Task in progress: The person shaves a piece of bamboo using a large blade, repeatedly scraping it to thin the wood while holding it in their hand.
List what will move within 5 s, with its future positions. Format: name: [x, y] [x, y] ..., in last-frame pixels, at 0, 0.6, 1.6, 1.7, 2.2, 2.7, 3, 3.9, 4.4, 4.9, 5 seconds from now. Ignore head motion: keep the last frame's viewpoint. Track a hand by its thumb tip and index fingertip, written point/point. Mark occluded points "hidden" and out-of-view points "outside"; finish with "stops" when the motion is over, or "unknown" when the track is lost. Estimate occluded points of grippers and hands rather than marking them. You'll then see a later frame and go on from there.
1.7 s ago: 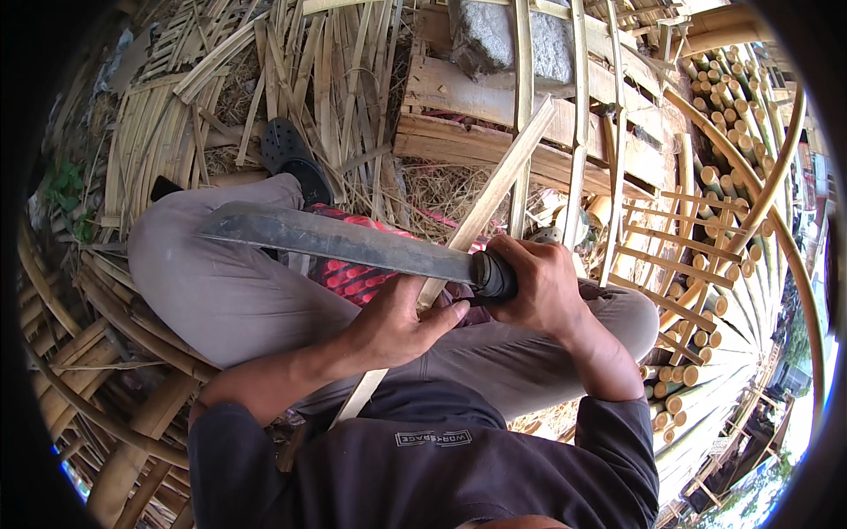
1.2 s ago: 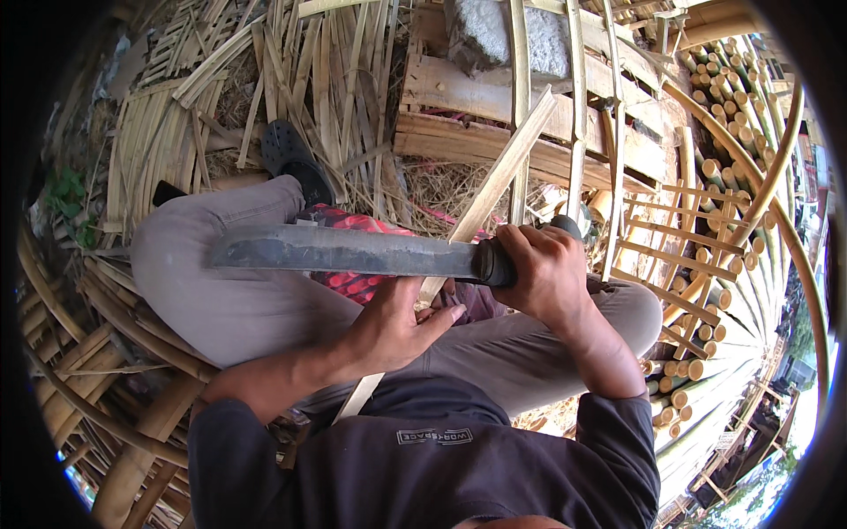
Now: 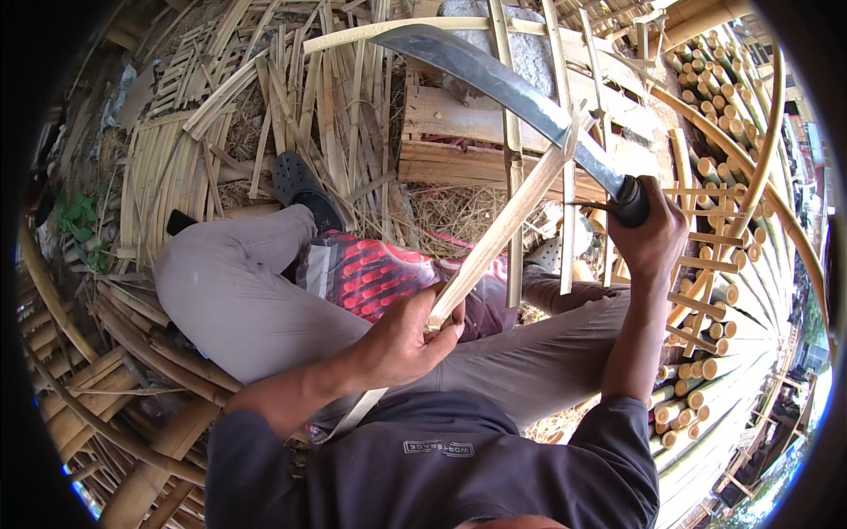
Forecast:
large machete with black handle: [536, 108] [538, 108] [756, 278] [758, 245] [512, 113] [587, 113] [592, 129] [534, 111] [544, 116] [585, 105] [523, 138]
flat bamboo strip: [446, 304] [450, 310] [479, 309] [478, 299] [466, 276] [463, 297] [433, 280] [456, 300] [466, 310] stops
left hand: [462, 332]/[460, 319] [467, 345]/[455, 328] [501, 344]/[487, 330] [503, 331]/[489, 318] [494, 304]/[481, 293] [470, 325]/[456, 306] [460, 318]/[443, 305] [476, 335]/[457, 337] [478, 336]/[458, 348] [470, 349]/[452, 362] [473, 349]/[454, 361]
right hand: [619, 188]/[631, 184] [609, 198]/[623, 192] [715, 321]/[718, 318] [710, 298]/[714, 299] [592, 218]/[605, 201] [616, 204]/[625, 197] [599, 209]/[610, 204] [605, 222]/[616, 214] [606, 222]/[623, 205] [626, 225]/[639, 210] [618, 234]/[630, 219]

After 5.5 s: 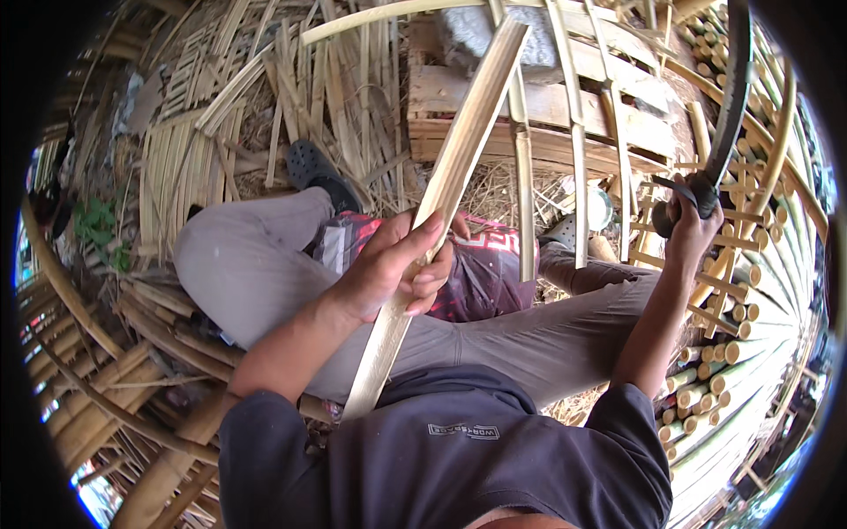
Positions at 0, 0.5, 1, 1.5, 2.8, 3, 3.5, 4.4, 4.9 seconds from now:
large machete with black handle: [731, 116] [415, 153] [397, 197] [434, 139] [400, 212] [396, 210] [408, 198] [759, 105] [646, 74]
flat bamboo strip: [429, 231] [424, 243] [433, 248] [433, 257] [442, 259] [444, 253] [442, 246] [448, 272] [426, 226]
left hand: [440, 220]/[463, 240] [463, 264]/[454, 253] [473, 273]/[453, 260] [471, 284]/[454, 274] [466, 279]/[458, 270] [458, 267]/[456, 253] [459, 262]/[456, 237] [466, 302]/[453, 286] [432, 232]/[451, 241]
right hand: [673, 176]/[679, 181] [525, 238]/[530, 210] [523, 225]/[526, 198] [559, 196]/[566, 169] [520, 252]/[518, 226] [517, 248]/[518, 220] [548, 225]/[547, 188] [706, 174]/[711, 180] [598, 173]/[612, 180]

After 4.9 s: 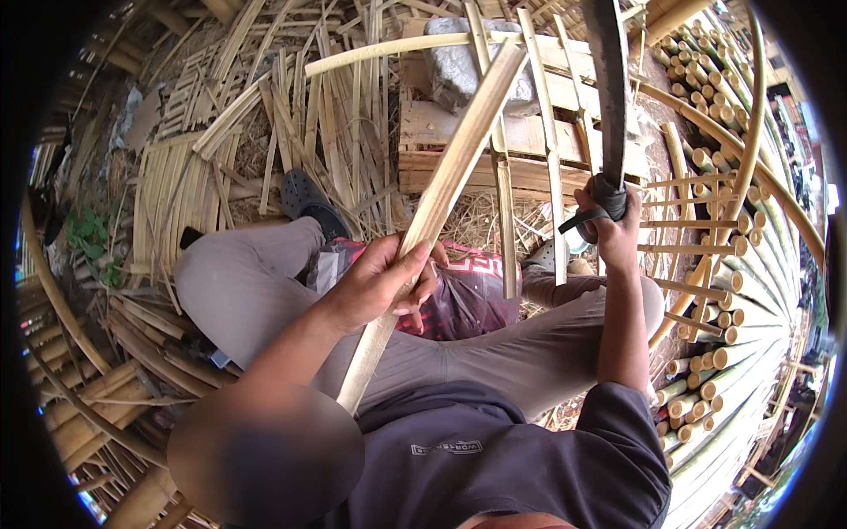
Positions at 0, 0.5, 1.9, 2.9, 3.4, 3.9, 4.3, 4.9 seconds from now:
large machete with black handle: [613, 99] [565, 85] [650, 86] [607, 84] [426, 155] [438, 156] [460, 140] [490, 120]
flat bamboo strip: [417, 243] [445, 159] [429, 204] [489, 73] [536, 118] [542, 121] [552, 118] [561, 113]
left hand: [422, 247]/[439, 258] [430, 100]/[460, 111] [283, 210]/[257, 177] [446, 179]/[431, 189] [467, 204]/[455, 216] [465, 206]/[457, 218] [469, 201]/[459, 205] [451, 208]/[445, 199]
right hand: [571, 193]/[584, 199] [518, 246]/[519, 215] [608, 227]/[618, 202] [581, 191]/[601, 188] [529, 231]/[535, 199] [544, 218]/[551, 192] [564, 206]/[576, 177] [596, 195]/[612, 172]

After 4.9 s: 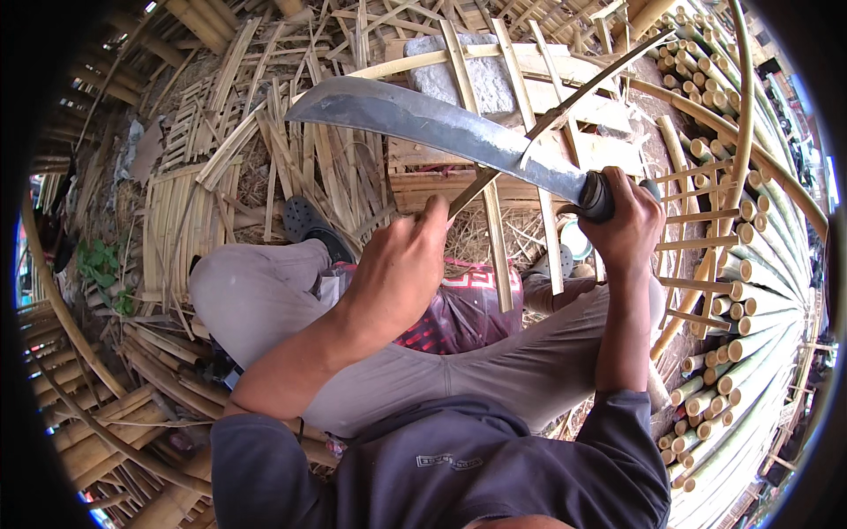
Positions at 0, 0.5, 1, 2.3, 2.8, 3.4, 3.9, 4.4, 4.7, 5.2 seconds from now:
large machete with black handle: [476, 138] [488, 103] [464, 107] [455, 118] [489, 100] [672, 90] [643, 91] [704, 102] [781, 221] [769, 166]
flat bamboo strip: [543, 124] [536, 107] [534, 117] [524, 126] [519, 156] [525, 164] [552, 192] [548, 201] [489, 132] [513, 124]
left hand: [440, 230]/[435, 221] [437, 228]/[429, 224] [434, 242]/[431, 230] [451, 255]/[449, 250] [460, 276]/[459, 259] [459, 270]/[456, 242] [463, 293]/[469, 260] [464, 283]/[463, 264] [422, 247]/[427, 237] [442, 249]/[440, 254]
right hand: [589, 203]/[601, 179] [592, 187]/[600, 167] [568, 189]/[581, 175] [559, 176]/[568, 154] [578, 159]/[585, 144] [584, 182]/[599, 172] [577, 171]/[596, 171] [627, 169]/[644, 169] [711, 199]/[716, 200] [702, 194]/[705, 206]

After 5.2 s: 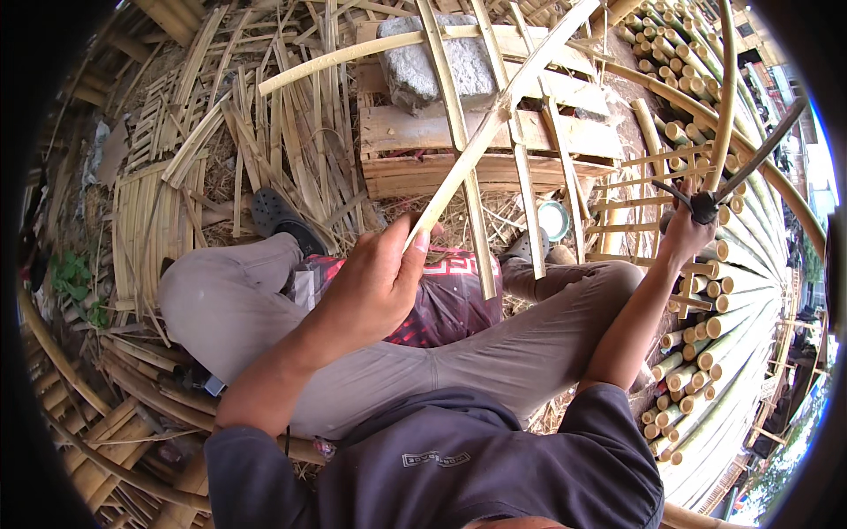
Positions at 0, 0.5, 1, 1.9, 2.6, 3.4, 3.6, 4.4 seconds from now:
large machete with black handle: [757, 159] [421, 122] [426, 122] [474, 94] [498, 73] [474, 105] [484, 107] [484, 99]
flat bamboo strip: [503, 106] [496, 128] [512, 133] [540, 120] [537, 159] [541, 124] [549, 122] [558, 126]
left hand: [428, 238]/[425, 244] [431, 240]/[424, 241] [446, 258]/[434, 236] [461, 240]/[462, 232] [471, 248]/[473, 244] [462, 232]/[463, 224] [461, 236]/[463, 228] [466, 246]/[465, 231]
right hand: [688, 181]/[691, 192] [533, 202]/[540, 169] [530, 201]/[535, 167] [563, 164]/[568, 139] [571, 144]/[581, 124] [562, 186]/[570, 158] [570, 184]/[576, 158] [572, 184]/[578, 157]

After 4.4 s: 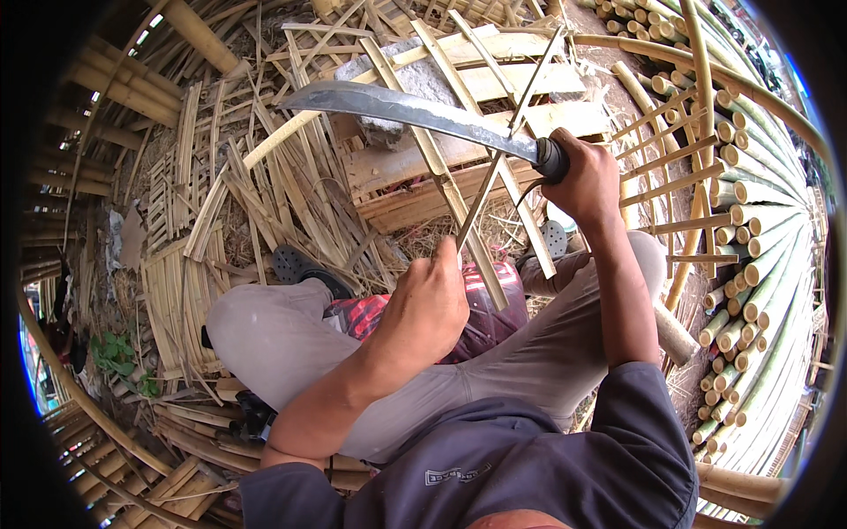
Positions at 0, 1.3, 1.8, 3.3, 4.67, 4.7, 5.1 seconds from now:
large machete with black handle: [443, 119] [441, 94] [575, 61] [559, 71] [528, 76] [537, 73] [585, 69]
flat bamboo strip: [513, 124] [505, 94] [463, 118] [486, 150] [495, 170] [496, 169] [508, 154]
left hand: [456, 267]/[454, 253] [466, 266]/[461, 258] [432, 263]/[416, 235] [445, 282]/[439, 250] [435, 297]/[430, 260] [434, 295]/[429, 258] [453, 283]/[449, 251]
right hand: [553, 175]/[550, 146] [544, 124]/[551, 109] [582, 136]/[588, 125] [515, 159]/[526, 140] [511, 163]/[528, 153] [512, 161]/[529, 153] [527, 145]/[544, 142]

